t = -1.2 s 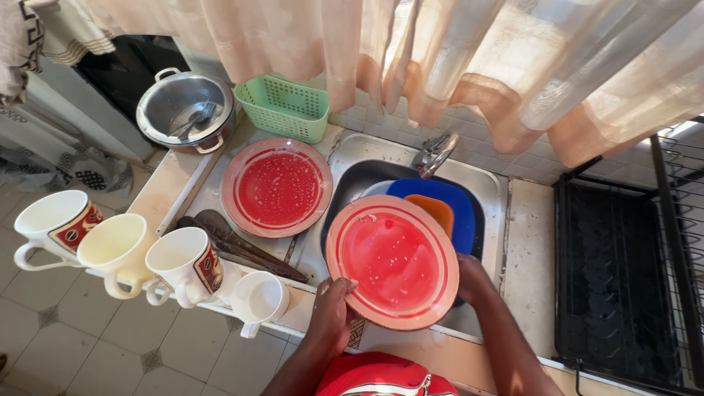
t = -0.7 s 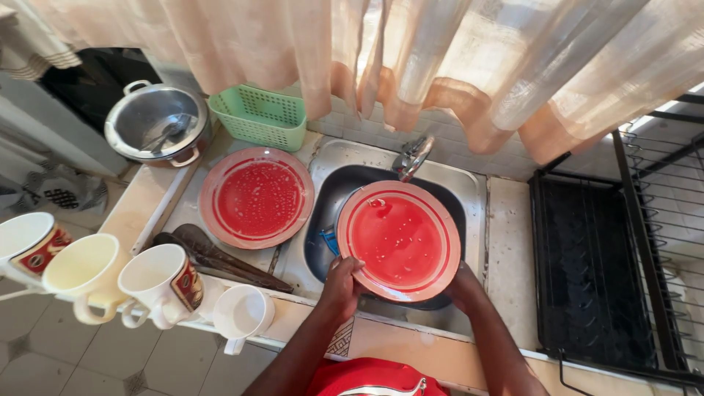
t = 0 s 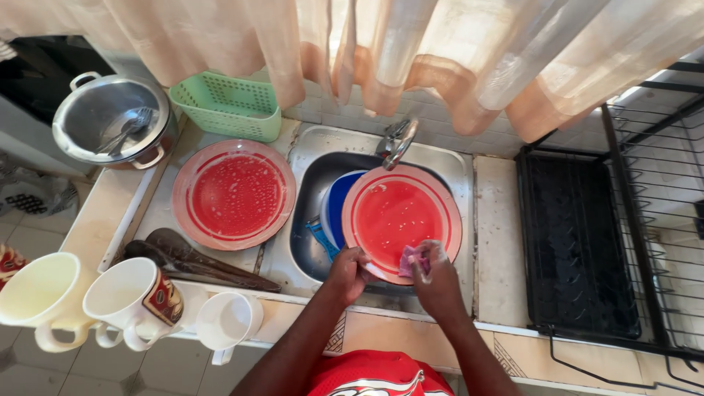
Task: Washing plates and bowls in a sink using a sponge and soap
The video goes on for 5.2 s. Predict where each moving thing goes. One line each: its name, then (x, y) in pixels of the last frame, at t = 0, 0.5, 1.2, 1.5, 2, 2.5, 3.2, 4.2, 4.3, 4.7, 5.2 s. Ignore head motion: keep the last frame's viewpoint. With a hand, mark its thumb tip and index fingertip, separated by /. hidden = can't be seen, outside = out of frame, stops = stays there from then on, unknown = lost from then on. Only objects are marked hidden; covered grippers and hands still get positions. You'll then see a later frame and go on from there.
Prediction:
pink sponge: (416, 260) (464, 243) (381, 265) (385, 260) (410, 221) (431, 238) (365, 251) (367, 255) (373, 263) (446, 216) (408, 264)
left hand: (368, 260)/(369, 243) (366, 258)/(371, 238) (368, 260)/(369, 242) (370, 252)/(368, 242) (370, 242)/(374, 241) (350, 231)/(370, 227) (352, 233)/(375, 235) (349, 234)/(373, 239) (349, 235)/(370, 236) (357, 229)/(373, 233) (346, 227)/(372, 229)
right hand: (413, 258)/(418, 249) (444, 240)/(451, 235) (383, 266)/(384, 254) (386, 266)/(396, 248) (411, 228)/(402, 218) (434, 254)/(421, 243) (369, 259)/(359, 250) (375, 266)/(359, 256) (390, 282)/(374, 273) (445, 236)/(436, 225) (412, 276)/(401, 262)

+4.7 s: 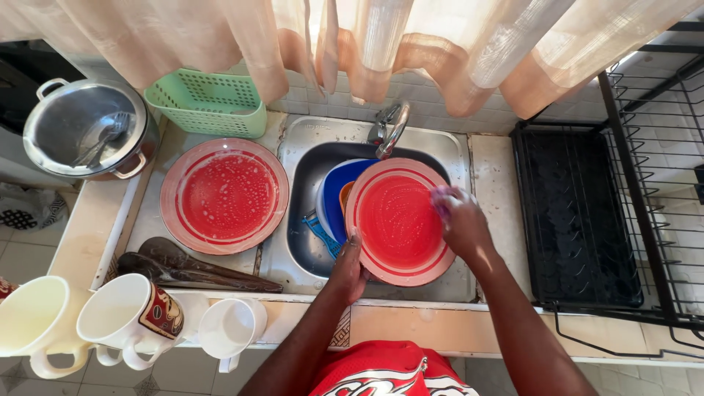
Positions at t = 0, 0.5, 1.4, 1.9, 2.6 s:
red plate with pink rim: (403, 221) (400, 216) (403, 222) (419, 230) (411, 231)
pink sponge: (442, 201) (408, 253) (437, 233) (358, 213) (439, 259)
left hand: (352, 223)/(369, 225) (342, 222)/(368, 221) (344, 224)/(372, 224) (349, 224)/(387, 235) (359, 232)/(378, 220)
right hand: (443, 221)/(433, 211) (412, 266)/(400, 252) (436, 242)/(428, 236) (359, 220)/(350, 213) (447, 269)/(428, 267)

